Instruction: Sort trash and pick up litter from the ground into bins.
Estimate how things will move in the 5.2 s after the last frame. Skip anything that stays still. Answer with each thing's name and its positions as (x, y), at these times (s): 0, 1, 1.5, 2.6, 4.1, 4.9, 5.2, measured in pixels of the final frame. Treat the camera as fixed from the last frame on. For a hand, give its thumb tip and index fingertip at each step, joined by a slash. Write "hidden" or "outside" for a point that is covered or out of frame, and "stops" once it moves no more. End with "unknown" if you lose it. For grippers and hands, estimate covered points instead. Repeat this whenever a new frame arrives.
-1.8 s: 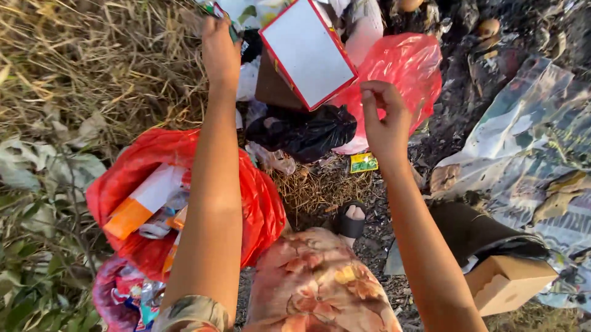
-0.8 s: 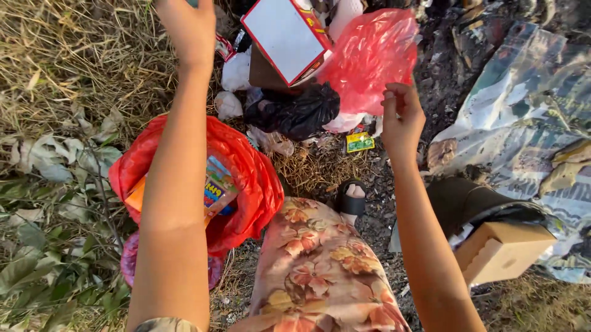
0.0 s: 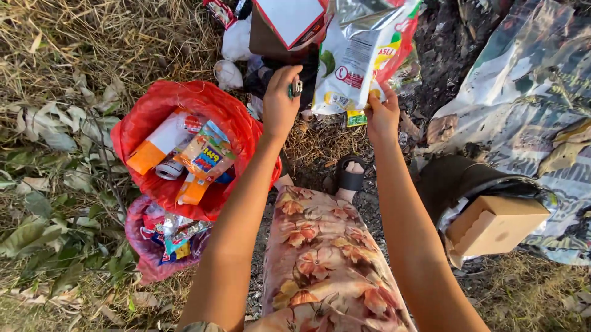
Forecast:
teal lighter: (295, 88) (280, 77) (272, 81) (288, 172) outside outside outside
large silver printed pouch: (362, 53) (359, 48) (356, 39) (355, 64) stops
left hand: (299, 86)/(300, 68) (294, 73)/(287, 72) (285, 77)/(283, 74) (303, 164)/(292, 144) outside outside outside
right hand: (372, 93)/(380, 82) (345, 101)/(354, 78) (347, 97)/(358, 75) (370, 168)/(367, 155) outside outside outside

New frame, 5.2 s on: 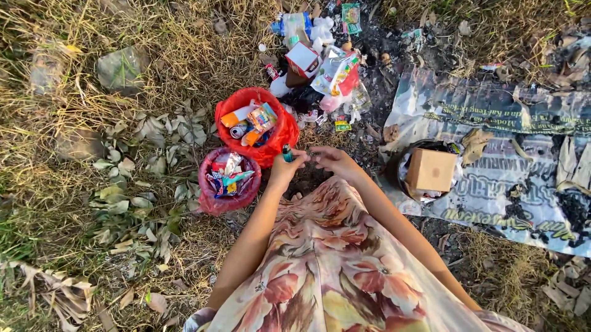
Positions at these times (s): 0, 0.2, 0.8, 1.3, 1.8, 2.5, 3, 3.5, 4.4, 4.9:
left hand: (305, 157)/(306, 153) (307, 152)/(305, 157) (299, 146)/(307, 143) (299, 147)/(307, 143) (309, 147)/(316, 143) (306, 151)/(312, 149) (304, 152)/(311, 149) (304, 154)/(310, 150) (306, 155)/(312, 152) (303, 160)/(310, 158)
right hand: (317, 160)/(312, 151) (313, 162)/(309, 151) (311, 153)/(308, 152) (310, 153)/(310, 152) (318, 151)/(319, 154) (314, 156)/(318, 159) (314, 159)/(318, 161) (316, 158)/(317, 158) (318, 158)/(319, 159) (334, 145)/(338, 152)

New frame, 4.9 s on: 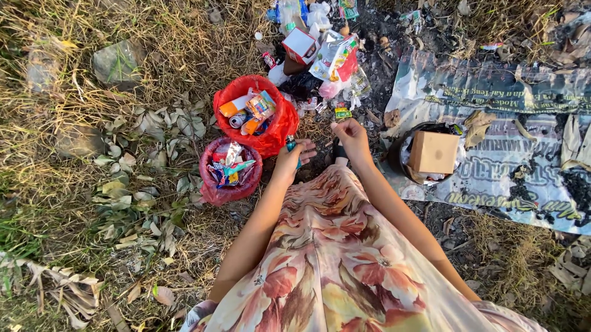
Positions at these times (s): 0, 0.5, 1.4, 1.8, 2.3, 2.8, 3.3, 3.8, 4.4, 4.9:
teal lighter: (291, 145) (289, 143) (289, 144) (277, 150) (274, 144) (263, 144) (240, 145) (244, 163) (219, 151) (193, 140)
large basket with red liner: (254, 113) (254, 113) (254, 113) (254, 113) (254, 113) (251, 108) (246, 101) (240, 84) (258, 95) (236, 102)
left hand: (302, 144)/(309, 141) (302, 138)/(306, 143) (300, 141)/(305, 140) (288, 145)/(292, 143) (280, 136)/(282, 140) (265, 137)/(266, 142) (245, 137)/(246, 137) (241, 152)/(242, 152) (236, 149)/(240, 145) (197, 132)/(199, 134)
right hand: (333, 125)/(338, 133) (319, 146)/(317, 129) (315, 144)/(310, 139) (308, 146)/(303, 143) (294, 136)/(291, 135) (282, 132)/(271, 126) (268, 113)/(263, 113) (250, 93)/(243, 86) (260, 103)/(252, 97) (266, 76)/(264, 74)

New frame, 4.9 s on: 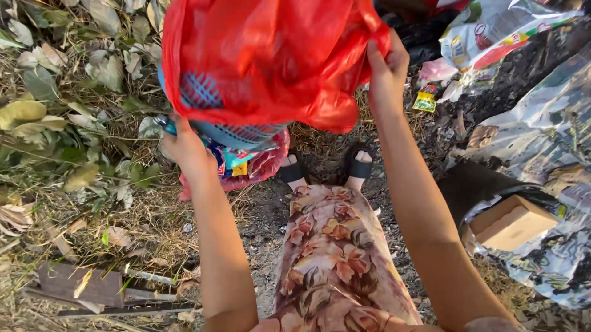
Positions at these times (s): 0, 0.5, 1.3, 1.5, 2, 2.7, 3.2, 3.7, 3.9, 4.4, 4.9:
teal lighter: (166, 124) (202, 57) (260, 39) (173, 66) (129, 123) (199, 132) (241, 176) (226, 156) (175, 143) (85, 180) (164, 195)
large basket with red liner: (272, 60) (277, 56) (272, 41) (259, 44) (245, 32) (297, 74) (355, 128) (328, 120) (260, 97) (179, 99) (288, 131)
bunch of clear plastic and wrappers: hidden hidden hidden hidden (299, 21) (292, 77) (324, 86) (316, 96) (363, 58) (385, 25) hidden
yellow and green snack wrapper: hidden hidden hidden hidden hidden (245, 57) (307, 95) (282, 84) (215, 86) (138, 111) (226, 117)
dark brown foil wrapper: hidden hidden hidden hidden hidden hidden hidden hidden (246, 60) (174, 72) (278, 90)
left hand: (177, 112)/(181, 107) (215, 44)/(185, 21) (270, 33)/outside (198, 54)/(160, 15) (139, 112)/(137, 107) (220, 133)/(193, 101) (263, 179)/(241, 142) (240, 161)/(215, 131) (195, 148)/(162, 125) (111, 174)/(79, 155) (187, 196)/(153, 165)
right hand: (368, 47)/(365, 38) (368, 59)/(356, 50) (377, 71)/(365, 57) (378, 59)/(366, 47) (316, 132)/(331, 113) (318, 204)/(321, 171) (325, 105)/(327, 90) (361, 101)/(360, 99) (443, 72)/(456, 53) (396, 57)/(413, 55) (268, 103)/(267, 76)

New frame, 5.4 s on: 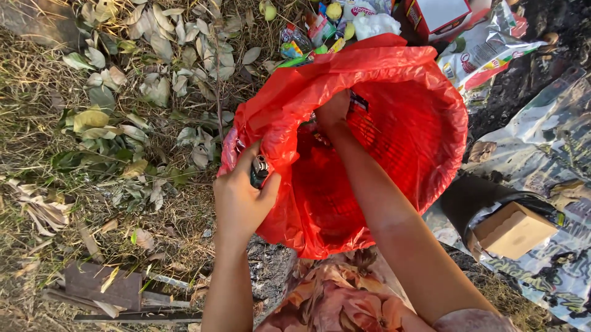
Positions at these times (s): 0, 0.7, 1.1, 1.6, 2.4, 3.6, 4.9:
teal lighter: (259, 172) (221, 134) (206, 144) (220, 158) (205, 144) (154, 189) outside
large basket with red liner: (346, 148) (286, 97) (283, 102) (298, 122) (278, 105) (130, 161) outside
yellow and green snack wrapper: (297, 100) (332, 102) (402, 16) hidden hidden hidden (331, 26)
dark brown foil wrapper: (356, 101) (278, 64) (282, 71) (292, 87) (383, 43) hidden hidden
left hand: (276, 174)/(260, 141) (237, 135)/(213, 111) (222, 143)/(198, 120) (236, 158)/(215, 134) (224, 145)/(206, 127) (141, 179)/(139, 176) outside
right hand: (311, 93)/(318, 85) (361, 113)/(368, 103) (414, 32)/(431, 16) (321, 95)/(320, 95) (398, 67)/(405, 60) (308, 175)/(298, 166) (160, 296)/(137, 292)

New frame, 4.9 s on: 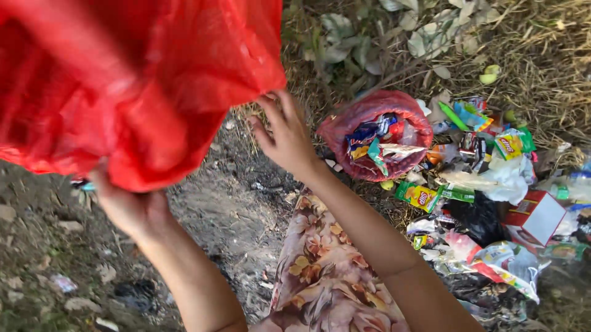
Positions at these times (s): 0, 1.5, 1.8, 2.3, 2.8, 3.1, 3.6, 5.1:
teal lighter: (86, 185) (311, 178) (349, 162) (538, 202) (571, 215) (552, 177) (451, 128) hidden
large basket with red liner: (139, 83) (245, 151) stops
small blue basket with pink liner: (380, 136) (426, 154) (447, 160) (534, 165) (559, 163) (556, 148) (519, 153) (473, 191)
crumpled white tissue: hidden hidden hidden hidden hidden hidden (525, 163) outside
left hand: (99, 164)/(102, 138) (321, 171)/(320, 167) (360, 157)/(357, 157) (548, 203)/(570, 183) (579, 214)/outside (565, 176)/(583, 156) (469, 132)/(458, 123) (447, 173)/(450, 159)
right hand: (256, 124)/(258, 95) (415, 190)/(425, 180) (449, 204)/(454, 200) (494, 210)/(496, 200) (511, 211)/(512, 200) (518, 203)/(522, 196) (470, 212)/(487, 205) (581, 283)/outside

